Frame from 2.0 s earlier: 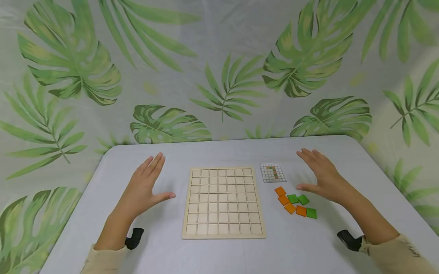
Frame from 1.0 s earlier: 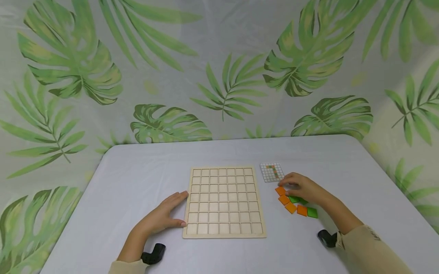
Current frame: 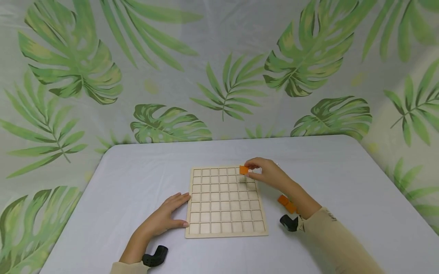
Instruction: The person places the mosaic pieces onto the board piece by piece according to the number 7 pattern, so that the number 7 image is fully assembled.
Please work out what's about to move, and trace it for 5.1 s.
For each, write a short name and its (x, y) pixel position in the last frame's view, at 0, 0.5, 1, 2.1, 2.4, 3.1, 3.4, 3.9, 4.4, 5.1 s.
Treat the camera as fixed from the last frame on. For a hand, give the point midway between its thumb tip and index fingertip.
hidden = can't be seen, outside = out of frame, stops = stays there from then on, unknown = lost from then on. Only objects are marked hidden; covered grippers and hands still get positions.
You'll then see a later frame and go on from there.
orange square tile: (244, 170) (217, 177) stops
green square tile: (293, 198) (293, 198) (293, 198) (293, 198) (293, 198) (288, 190) (270, 178) (236, 168) (225, 177) (223, 179)
right hand: (248, 171) (221, 176) (217, 179) (286, 184) (293, 194) (290, 189) (272, 178) (239, 168) (227, 176) (233, 173)

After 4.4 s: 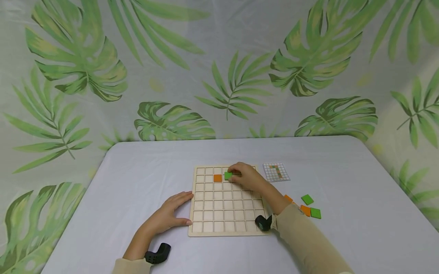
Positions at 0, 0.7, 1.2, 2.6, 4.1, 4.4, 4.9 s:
orange square tile: (288, 198) (288, 198) (288, 198) (268, 180) (235, 177) stops
right hand: (231, 175) (237, 172) (265, 181) (270, 180) (243, 171) (264, 171) (298, 186)

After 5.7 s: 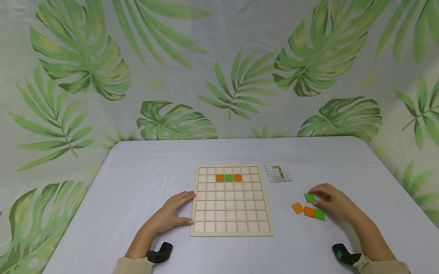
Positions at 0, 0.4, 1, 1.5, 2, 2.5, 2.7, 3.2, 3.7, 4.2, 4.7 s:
green square tile: (309, 198) (304, 191) (261, 174) (241, 180) (238, 185) stops
orange square tile: (298, 208) (298, 208) (298, 208) (298, 208) (298, 208) (298, 208) (298, 208) (298, 208) (296, 207) (286, 195) (248, 192)
right hand: (312, 197) (306, 190) (265, 174) (244, 180) (242, 185) (258, 179) (274, 183) (295, 203) (296, 206) (287, 195) (251, 192)

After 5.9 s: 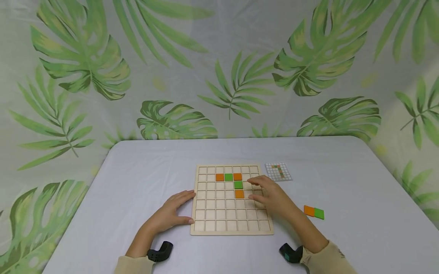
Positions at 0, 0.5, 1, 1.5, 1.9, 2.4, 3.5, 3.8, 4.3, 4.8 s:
green square tile: (319, 213) (319, 213) (319, 213) (319, 210) (300, 194) (256, 193) (240, 203) stops
right hand: (251, 188) (294, 195) (315, 210) (319, 210) (301, 194) (258, 193) (251, 199) (274, 197) (308, 207) (310, 210)

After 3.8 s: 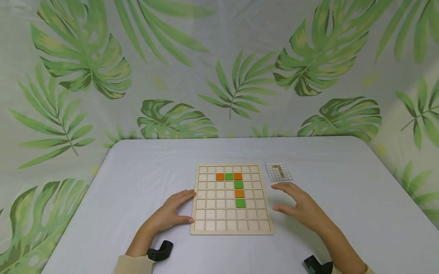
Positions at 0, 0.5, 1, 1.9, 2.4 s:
orange square tile: (309, 211) (309, 211) (309, 210) (261, 202) (244, 214)
right hand: (274, 197) (308, 207) (310, 210) (264, 203) (245, 213)

